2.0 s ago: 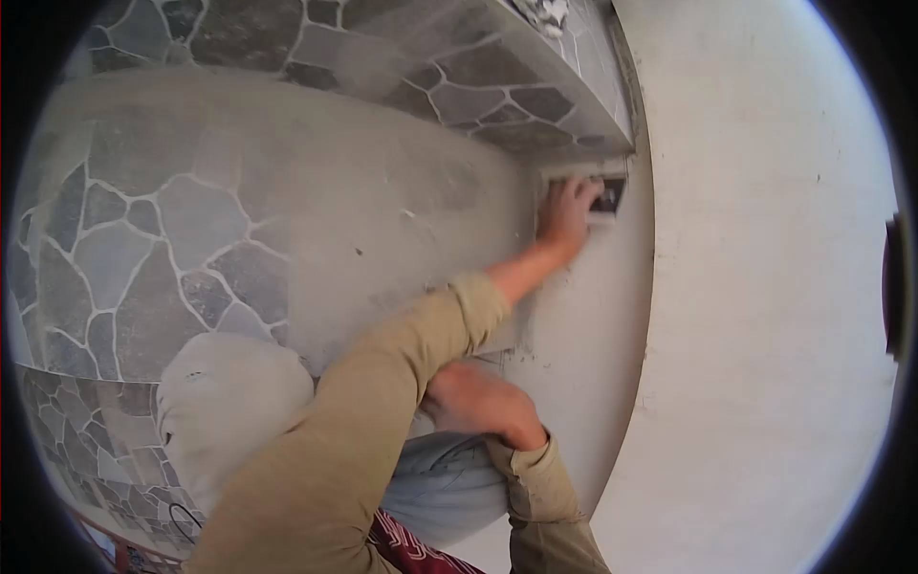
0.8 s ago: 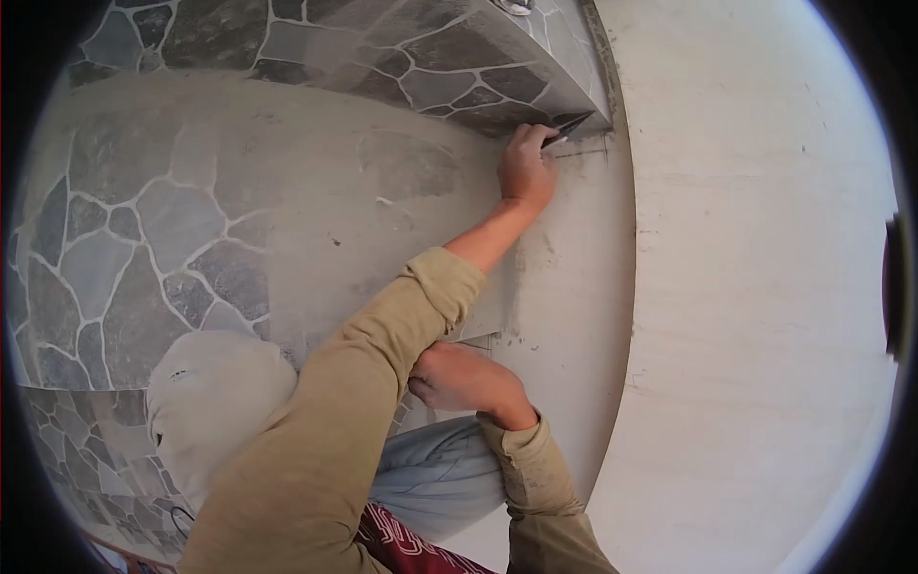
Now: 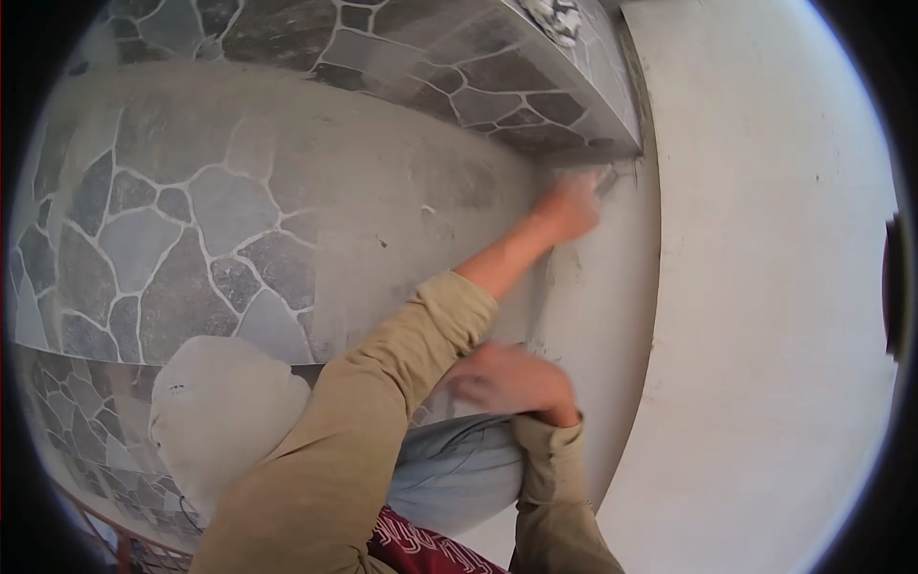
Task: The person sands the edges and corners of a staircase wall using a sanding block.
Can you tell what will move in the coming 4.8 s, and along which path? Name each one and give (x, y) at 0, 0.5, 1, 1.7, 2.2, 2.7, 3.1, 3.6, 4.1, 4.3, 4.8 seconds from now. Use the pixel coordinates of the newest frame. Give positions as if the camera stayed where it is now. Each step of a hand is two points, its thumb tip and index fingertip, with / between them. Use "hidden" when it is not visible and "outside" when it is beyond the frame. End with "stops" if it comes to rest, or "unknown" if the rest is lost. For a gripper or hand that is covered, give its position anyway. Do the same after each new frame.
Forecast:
black rectangular sanding block: (595, 184) (608, 261) (584, 231) (563, 206) (550, 203) (563, 198) (560, 197) (555, 196) (558, 207) (550, 200) (548, 196)
left hand: (589, 197)/(597, 188) (661, 248)/(625, 236) unknown
right hand: (467, 382)/(455, 372) (605, 252)/(605, 239) unknown

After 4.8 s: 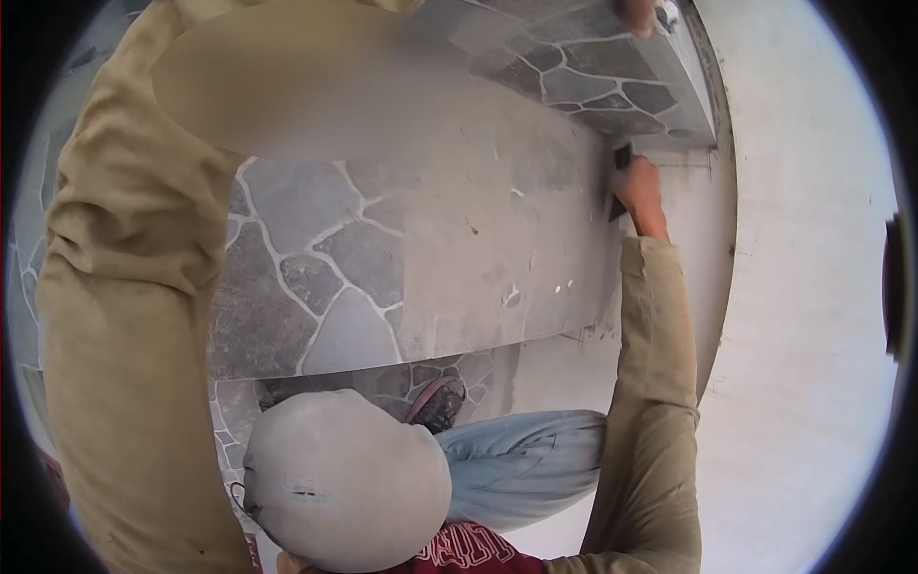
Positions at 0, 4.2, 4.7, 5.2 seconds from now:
black rectangular sanding block: (621, 179) (638, 170) (640, 172) (643, 163)

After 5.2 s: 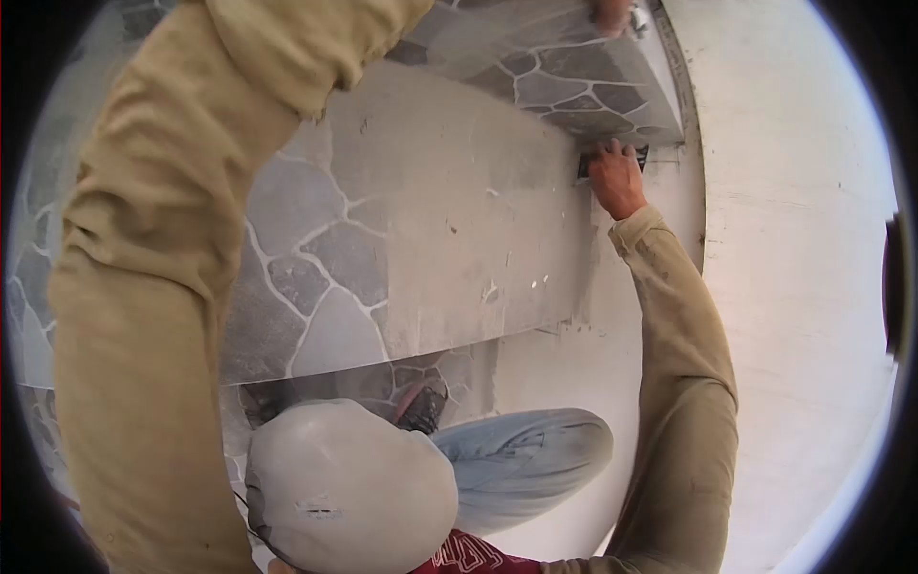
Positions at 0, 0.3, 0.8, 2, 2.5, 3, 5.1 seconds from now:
black rectangular sanding block: (612, 161) (612, 199) (617, 179) (596, 172) (586, 139) (568, 136) hidden
left hand: (597, 29)/(602, 3) (611, 25)/outside (626, 41)/outside (624, 26)/outside (619, 35)/(638, 0) (621, 35)/outside unknown
right hand: (596, 170)/(599, 170) (623, 205)/(625, 197) (629, 179)/(625, 177) (615, 164)/(604, 162) (588, 114)/(577, 114) (574, 115)/(560, 116) unknown

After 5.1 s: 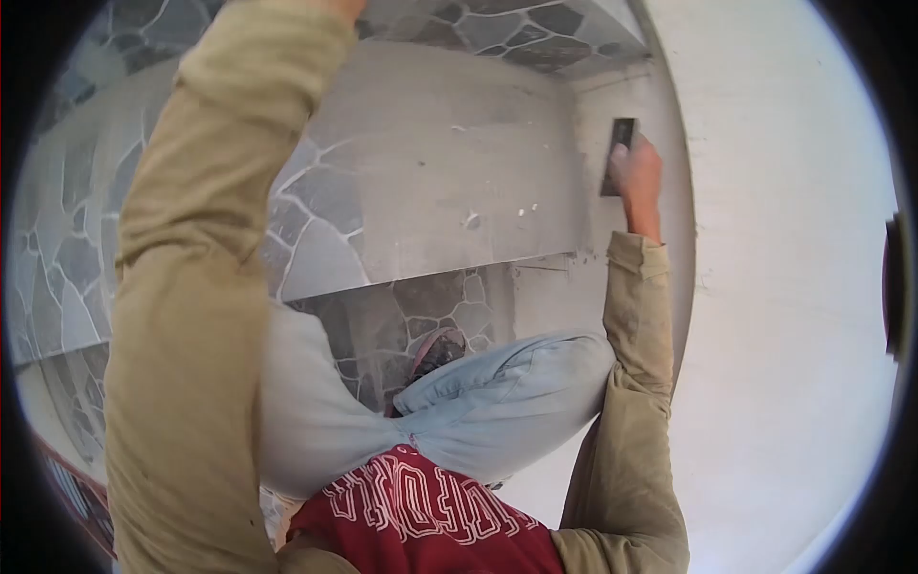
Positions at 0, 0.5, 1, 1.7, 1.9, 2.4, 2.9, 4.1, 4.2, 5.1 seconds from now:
black rectangular sanding block: hidden (595, 157) (603, 148) (643, 200) (611, 111) (607, 119) (598, 131) (570, 124) (585, 132) (578, 127)

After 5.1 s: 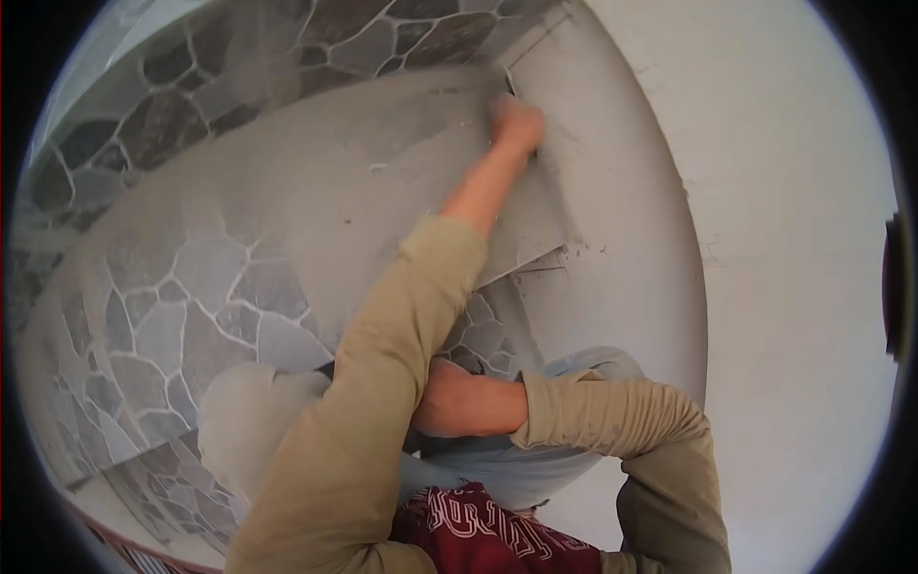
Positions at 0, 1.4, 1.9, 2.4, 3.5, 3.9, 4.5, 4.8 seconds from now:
black rectangular sanding block: (518, 106) (518, 115) (515, 105) (518, 117) (493, 95) (500, 109) (497, 99) (512, 118)
left hand: (546, 116)/(531, 114) (528, 109)/(521, 109) (525, 100)/(520, 98) (523, 101)/(518, 100) (501, 83)/(498, 83) (507, 89)/(504, 87) (500, 82)/(497, 82) (522, 98)/(512, 98)
right hand: (413, 419)/(382, 401) (468, 439)/(437, 424) (464, 431)/(448, 426) (472, 410)/(467, 400) (466, 406)/(460, 396) (454, 403)/(446, 396) (458, 417)/(451, 409) (452, 414)/(446, 406)

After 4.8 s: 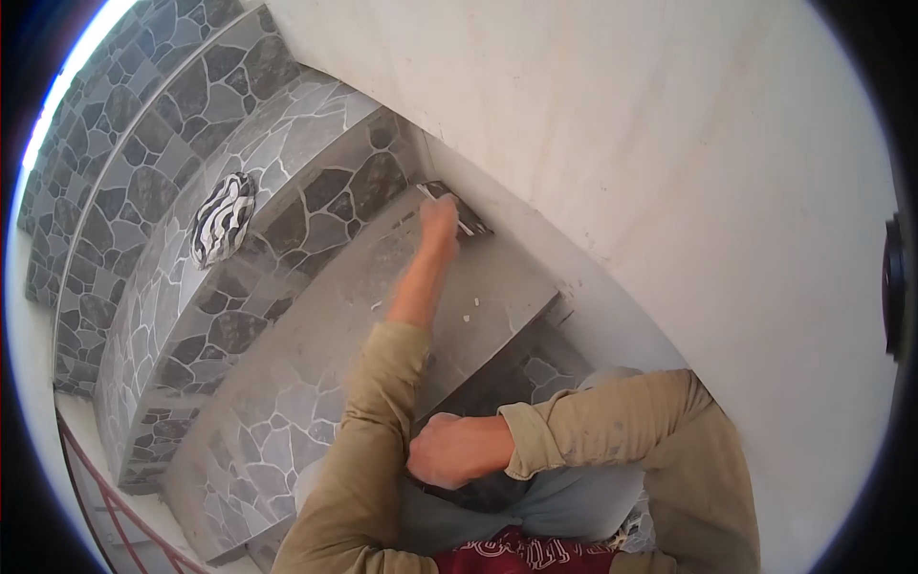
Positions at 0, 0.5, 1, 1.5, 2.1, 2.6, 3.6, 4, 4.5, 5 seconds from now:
black rectangular sanding block: (456, 211) (445, 207) (458, 212) (436, 198) (496, 242) (523, 268) (576, 288) (592, 276) (635, 309) (618, 336)
left hand: (449, 192)/(448, 194) (441, 192)/(445, 195) (447, 193)/(447, 196) (433, 183)/(436, 184) (490, 233)/(489, 233) (513, 254)/(510, 244) (576, 283)/(540, 264) (604, 297)/(568, 266) (640, 336)/(610, 280) (615, 354)/(592, 310)
right hand: (440, 472)/(438, 467) (427, 468)/(430, 463) (436, 460)/(437, 454) (432, 466)/(432, 461) (431, 484)/(428, 477) (471, 511)/(457, 509) (458, 518)/(448, 514) (458, 525)/(449, 522) (480, 543)/(489, 537) (473, 546)/(483, 537)

